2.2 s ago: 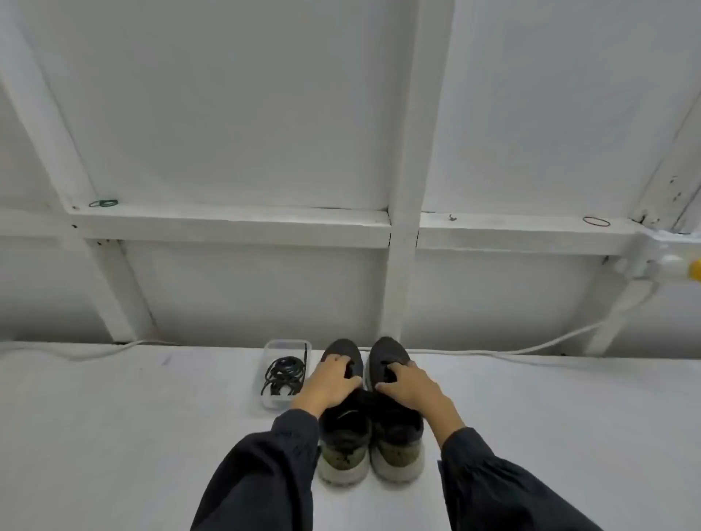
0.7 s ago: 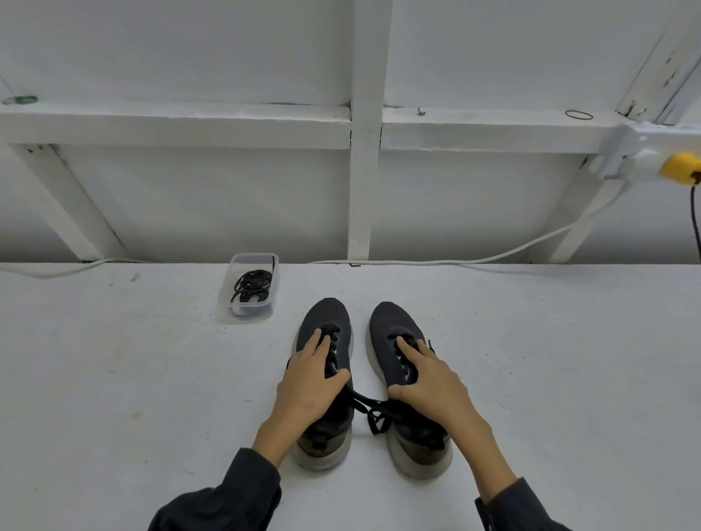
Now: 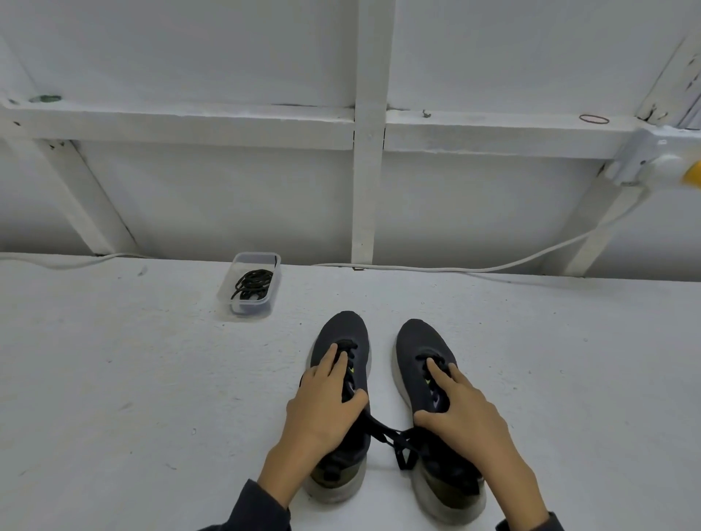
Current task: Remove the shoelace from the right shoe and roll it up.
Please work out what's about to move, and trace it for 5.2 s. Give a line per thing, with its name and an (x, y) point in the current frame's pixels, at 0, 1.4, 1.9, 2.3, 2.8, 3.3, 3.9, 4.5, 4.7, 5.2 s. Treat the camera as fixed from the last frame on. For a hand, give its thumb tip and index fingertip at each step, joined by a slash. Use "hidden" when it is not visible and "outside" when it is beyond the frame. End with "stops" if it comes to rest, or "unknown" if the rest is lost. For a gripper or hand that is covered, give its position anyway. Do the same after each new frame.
dark gray sneaker: (338, 405) (336, 385) (336, 385) (336, 385) (336, 385) (336, 399) (291, 395) (272, 376) stops
dark gray sneaker: (437, 418) hidden (432, 393) (432, 393) (432, 393) (435, 404) (430, 398) (421, 386) stops
clear plastic container of laces: (254, 284) (259, 285) (356, 282) (475, 294) (485, 300) stops
black shoelace: (432, 389) (432, 389) (432, 389) (432, 389) (432, 389) (432, 389) (432, 389) (432, 389) (432, 389) (427, 367)
left hand: (360, 381)/(344, 342) (248, 305)/(233, 300) (294, 303)/(292, 289) (285, 331)/(288, 313) (285, 332)/(287, 314) (341, 426)/(333, 364) (265, 409)/(280, 364) (234, 368)/(231, 331) (337, 351)/(351, 333) (421, 372)/(416, 374)
right hand: (417, 410)/(427, 351) (274, 259)/(280, 257) (389, 271)/(389, 273) (510, 294)/(509, 301) (520, 303)/(521, 291) (432, 435)/(439, 367) (444, 402)/(435, 351) (430, 388)/(434, 342) (452, 368)/(446, 359) (445, 374)/(441, 369)

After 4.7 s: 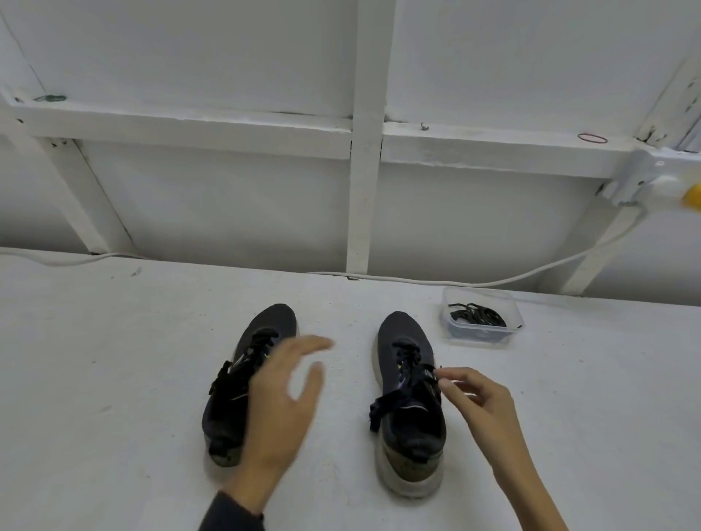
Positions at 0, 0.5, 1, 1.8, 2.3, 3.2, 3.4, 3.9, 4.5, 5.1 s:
black shoelace: (409, 385) (413, 382) (409, 374) (408, 377) (411, 373) (409, 374) (409, 374) (416, 377) (412, 378) (420, 369)
left hand: (319, 361)/(334, 344) (407, 387)/(402, 389) (402, 356)/(391, 368) (372, 370)/(378, 367) (411, 389)/(398, 373) (397, 385)/(394, 383) (396, 385)/(395, 389) (391, 388)/(381, 398) (405, 395)/(393, 366) (353, 352)/(353, 362)
right hand: (439, 384)/(433, 374) (432, 391)/(428, 385) (432, 390)/(421, 370) (430, 379)/(431, 368) (428, 368)/(425, 369) (430, 382)/(420, 373) (426, 383)/(422, 380) (459, 367)/(459, 369) (433, 376)/(430, 375) (511, 364)/(507, 365)

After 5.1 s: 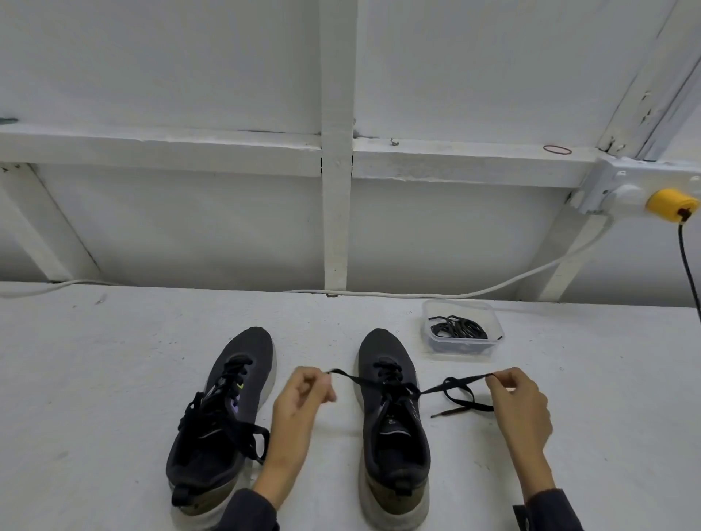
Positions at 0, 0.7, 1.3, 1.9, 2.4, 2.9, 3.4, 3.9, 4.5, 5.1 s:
black shoelace: (401, 390) (391, 390) (395, 395) (390, 397) (410, 386) (401, 389) (392, 381) (393, 380) (396, 377) (399, 378)
left hand: (330, 378)/(330, 387) (360, 380)/(363, 378) (390, 408)/(398, 395) (385, 400)/(368, 357) (387, 397)/(389, 391) (340, 333)/(348, 333) (334, 386)/(342, 380) (377, 402)/(368, 369) (388, 405)/(387, 376) (386, 404)/(385, 376)
right hand: (493, 378)/(489, 379) (410, 391)/(412, 393) (405, 400)/(401, 398) (399, 409)/(394, 405) (493, 334)/(493, 332) (489, 352)/(489, 356) (445, 406)/(433, 404) (416, 410)/(407, 414) (406, 380)/(408, 387) (421, 372)/(422, 383)

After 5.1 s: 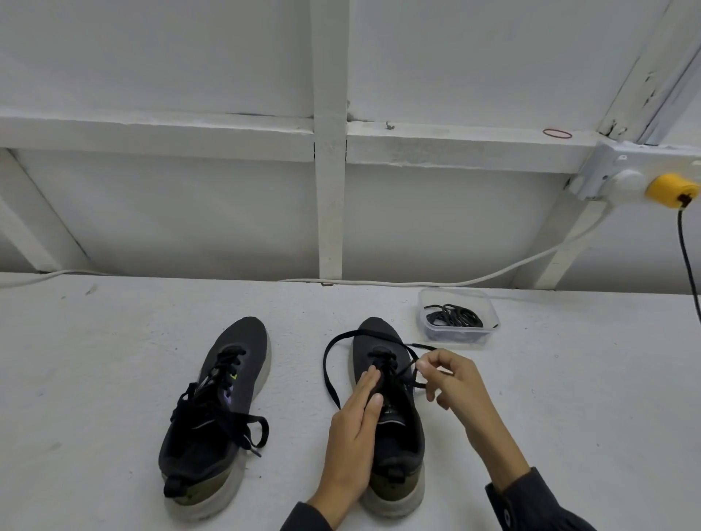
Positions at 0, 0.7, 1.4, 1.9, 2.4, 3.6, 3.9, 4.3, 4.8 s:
left hand: (380, 393)/(380, 365) (379, 394)/(378, 365) (377, 395)/(375, 365) (377, 394)/(376, 366) (377, 394)/(378, 365) (409, 384)/(402, 392) (411, 383)/(401, 392) (407, 386)/(401, 390) (410, 393)/(403, 387)
right hand: (416, 361)/(417, 372) (417, 374)/(426, 389) (415, 371)/(415, 390) (413, 373)/(418, 392) (406, 376)/(410, 395) (416, 381)/(408, 387) (417, 379)/(410, 391) (415, 380)/(412, 395) (413, 378)/(415, 399)

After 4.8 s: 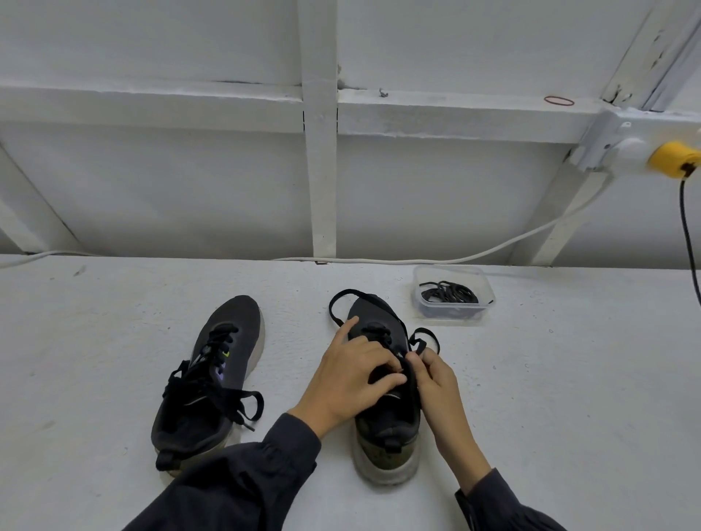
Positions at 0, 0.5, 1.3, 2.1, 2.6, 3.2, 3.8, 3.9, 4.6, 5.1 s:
black shoelace: (394, 345) (400, 345) (382, 348) (382, 348) (383, 347) (381, 346) (377, 340) (379, 341) (377, 338) (381, 344)
left hand: (403, 368)/(397, 362) (401, 368)/(400, 357) (359, 364)/(366, 370) (376, 367)/(377, 367) (378, 345)/(360, 355) (370, 332)/(352, 349) (354, 314)/(345, 327) (369, 325)/(352, 343) (350, 317)/(361, 298) (368, 337)/(349, 329)
right hand: (406, 354)/(408, 373) (403, 353)/(397, 370) (440, 358)/(452, 347) (388, 370)/(391, 343) stops

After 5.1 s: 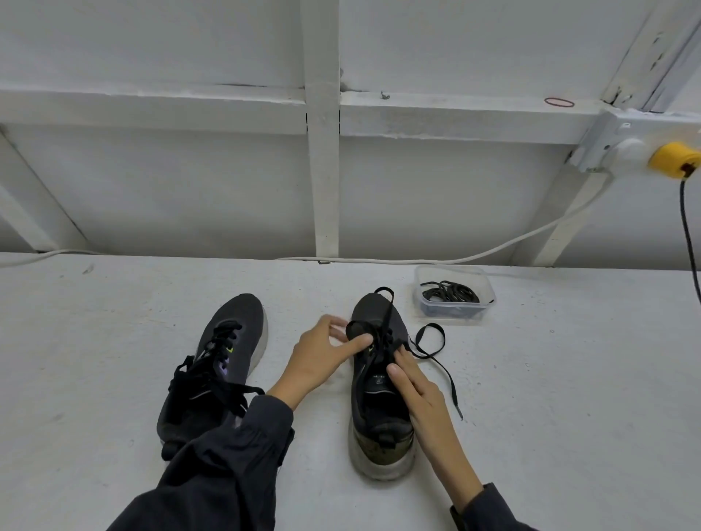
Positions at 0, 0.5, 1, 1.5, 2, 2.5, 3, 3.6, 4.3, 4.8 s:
left hand: (368, 335)/(350, 327) (360, 327)/(362, 342) (354, 330)/(352, 348) (371, 337)/(364, 353) (357, 331)/(350, 343) (337, 320)/(333, 339) (351, 339)/(351, 345) (331, 330)/(337, 338) (359, 347)/(360, 352) (363, 344)/(364, 359)
right hand: (386, 368)/(389, 340) (385, 370)/(386, 341) (386, 369)/(387, 342) (385, 368)/(385, 340) (386, 369)/(388, 341) (386, 368)/(387, 340) (387, 367)/(387, 340) (383, 371)/(384, 342) (387, 369)/(374, 354) (386, 373)/(386, 343)

